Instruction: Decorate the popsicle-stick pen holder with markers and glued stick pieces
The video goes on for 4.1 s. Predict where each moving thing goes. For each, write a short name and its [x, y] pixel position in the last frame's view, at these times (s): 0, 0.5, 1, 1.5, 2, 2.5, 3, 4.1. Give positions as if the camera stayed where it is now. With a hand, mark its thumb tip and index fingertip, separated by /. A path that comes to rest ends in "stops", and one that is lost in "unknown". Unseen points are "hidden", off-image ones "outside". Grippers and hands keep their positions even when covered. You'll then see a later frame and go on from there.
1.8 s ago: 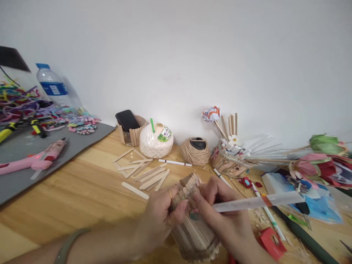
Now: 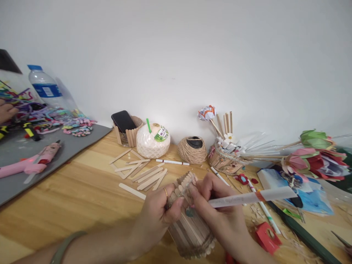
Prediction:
white marker with pink tip and translucent cap: [246, 198] [245, 198] [240, 197] [238, 196] [238, 195] [237, 185] [245, 206] [246, 209]
left hand: [183, 196]/[178, 210] [182, 196]/[173, 211] [181, 196]/[174, 210] [181, 195]/[174, 209] [180, 195]/[173, 210] [179, 193]/[172, 207] [179, 190]/[167, 203] [181, 191]/[171, 205]
right hand: [190, 190]/[208, 207] [191, 191]/[208, 206] [191, 196]/[208, 207] [191, 196]/[209, 208] [191, 198]/[209, 210] [193, 183]/[208, 195] [187, 188]/[206, 204] [186, 190]/[204, 206]

